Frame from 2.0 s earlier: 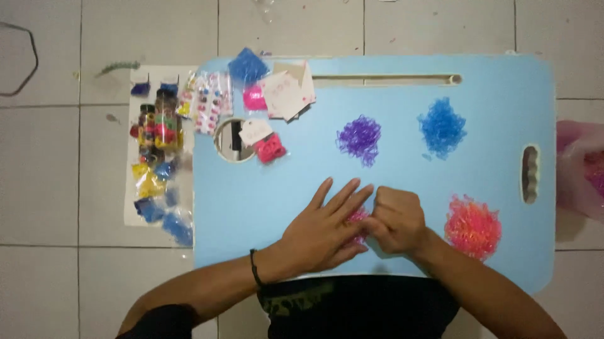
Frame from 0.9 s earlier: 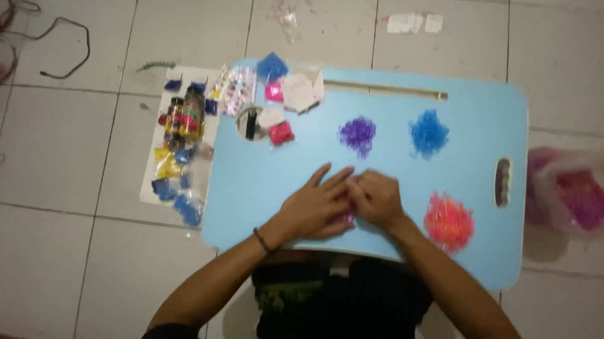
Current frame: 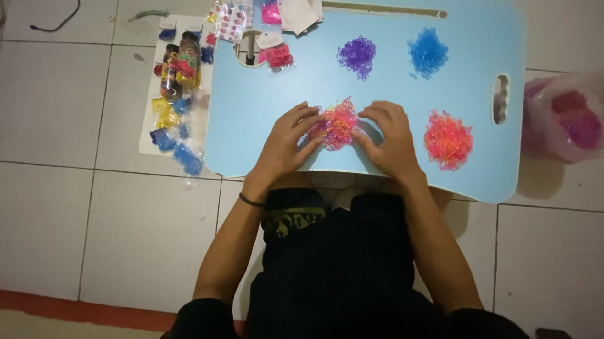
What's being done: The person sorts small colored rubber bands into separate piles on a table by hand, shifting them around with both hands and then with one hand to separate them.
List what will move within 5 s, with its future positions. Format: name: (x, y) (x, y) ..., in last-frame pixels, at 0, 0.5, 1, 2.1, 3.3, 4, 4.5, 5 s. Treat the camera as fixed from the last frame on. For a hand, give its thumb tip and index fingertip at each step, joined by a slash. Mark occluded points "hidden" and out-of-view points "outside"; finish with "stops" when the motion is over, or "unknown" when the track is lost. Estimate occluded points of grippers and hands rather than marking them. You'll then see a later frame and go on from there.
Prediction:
left hand: (323, 140)/(325, 116) (336, 130)/(336, 111) (339, 129)/(344, 103) (346, 127)/(353, 98) (348, 127)/(356, 96) (342, 114)/(346, 88) (340, 121)/(346, 109) (344, 124)/(351, 113)
right hand: (353, 132)/(361, 117) (347, 131)/(355, 111) (346, 130)/(354, 107) (351, 124)/(358, 102) (350, 126)/(360, 96) (348, 126)/(355, 97) (347, 127)/(349, 108) (353, 122)/(355, 107)

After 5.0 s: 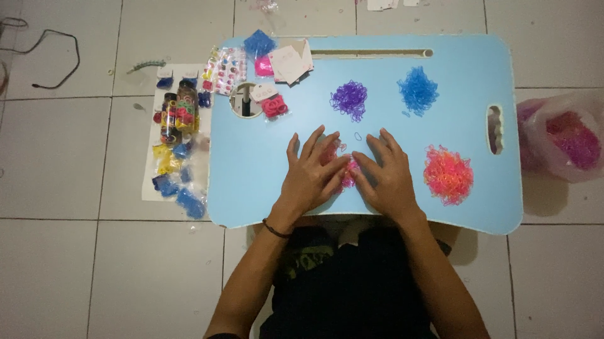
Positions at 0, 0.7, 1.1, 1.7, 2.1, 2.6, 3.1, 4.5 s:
left hand: (344, 171)/(349, 160) (341, 166)/(344, 153) (342, 167)/(347, 154) (345, 169)/(350, 155) (345, 168)/(346, 155) (349, 170)/(354, 143) (342, 160)/(344, 141) (339, 159)/(340, 155)

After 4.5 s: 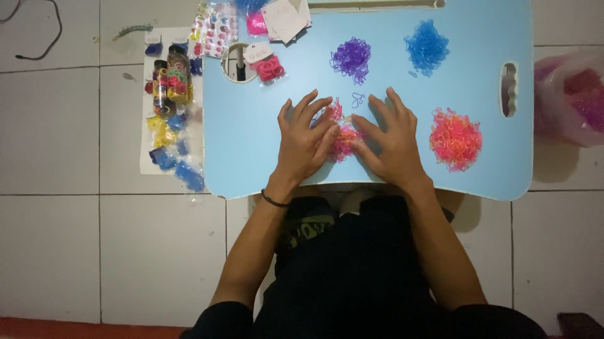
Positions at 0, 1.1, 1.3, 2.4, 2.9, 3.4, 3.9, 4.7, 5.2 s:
left hand: (339, 129)/(340, 125) (338, 129)/(341, 122) (338, 129)/(341, 123) (332, 127)/(335, 121) (340, 134)/(342, 132) (345, 140)/(349, 132) (346, 140)/(349, 130) (347, 143)/(353, 130) (345, 141)/(350, 124)
right hand: (349, 141)/(352, 119) (348, 143)/(353, 125) (341, 148)/(342, 123) (348, 143)/(352, 131) (356, 137)/(352, 128) stops

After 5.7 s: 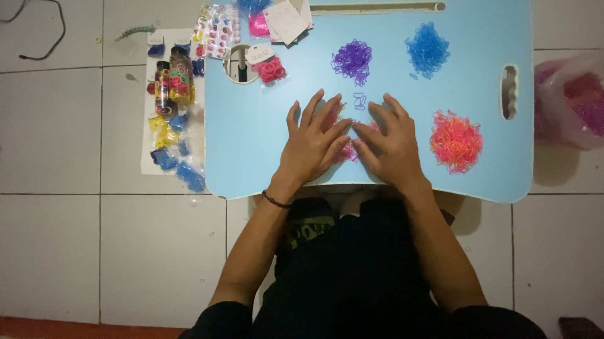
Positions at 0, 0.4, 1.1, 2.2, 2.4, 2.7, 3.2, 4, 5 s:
left hand: (347, 139)/(350, 121) (347, 141)/(352, 126) (344, 134)/(346, 130) (343, 134)/(344, 131) (343, 132)/(342, 130) (340, 130)/(338, 131) (336, 131)/(341, 130) (338, 131)/(343, 128) (343, 132)/(347, 125)
right hand: (354, 138)/(354, 125) (358, 134)/(361, 114) (353, 140)/(350, 127) (350, 142)/(352, 120) (350, 138)/(355, 113) (355, 132)/(361, 111) (369, 126)/(369, 115) (352, 141)/(353, 119) (353, 138)/(352, 128)

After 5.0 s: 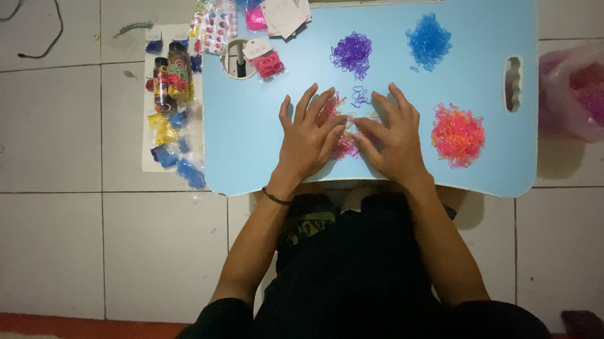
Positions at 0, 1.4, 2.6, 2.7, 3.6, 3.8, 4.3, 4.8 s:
left hand: (343, 128)/(348, 121) (345, 130)/(349, 120) (329, 119)/(339, 120) (330, 121)/(338, 121) (345, 130)/(350, 124) stops
right hand: (354, 134)/(353, 123) (351, 136)/(353, 122) (344, 144)/(348, 125) (348, 139)/(355, 126) (348, 138)/(349, 112) (349, 136)/(353, 110) (349, 136)/(354, 107) (351, 137)/(354, 130)

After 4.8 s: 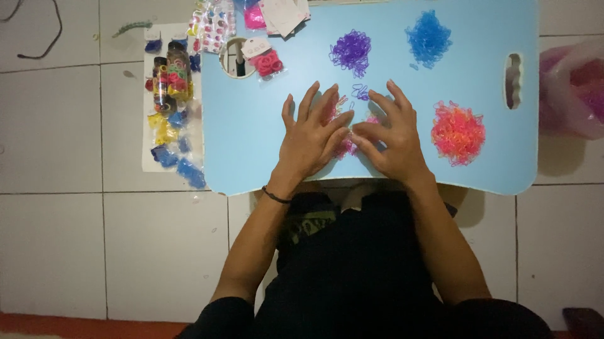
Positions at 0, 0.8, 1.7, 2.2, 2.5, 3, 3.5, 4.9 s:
mixed pink, orange and purple rubber bands: (344, 137) (348, 140) (351, 140) (355, 139) (362, 133) (364, 137) (368, 138) (374, 142)
left hand: (346, 131)/(353, 115) (344, 130)/(357, 115) (342, 129)/(353, 116) (348, 133)/(356, 123) (361, 155)/(366, 140) (363, 160)/(373, 136) (362, 156)/(371, 134) (359, 146)/(367, 123)
right hand: (351, 135)/(354, 128) (367, 142)/(372, 109) (378, 133)/(381, 128) (396, 118)/(393, 106) (377, 142)/(376, 122) (378, 139)/(372, 125) (383, 136)/(379, 122) (394, 133)/(392, 128)

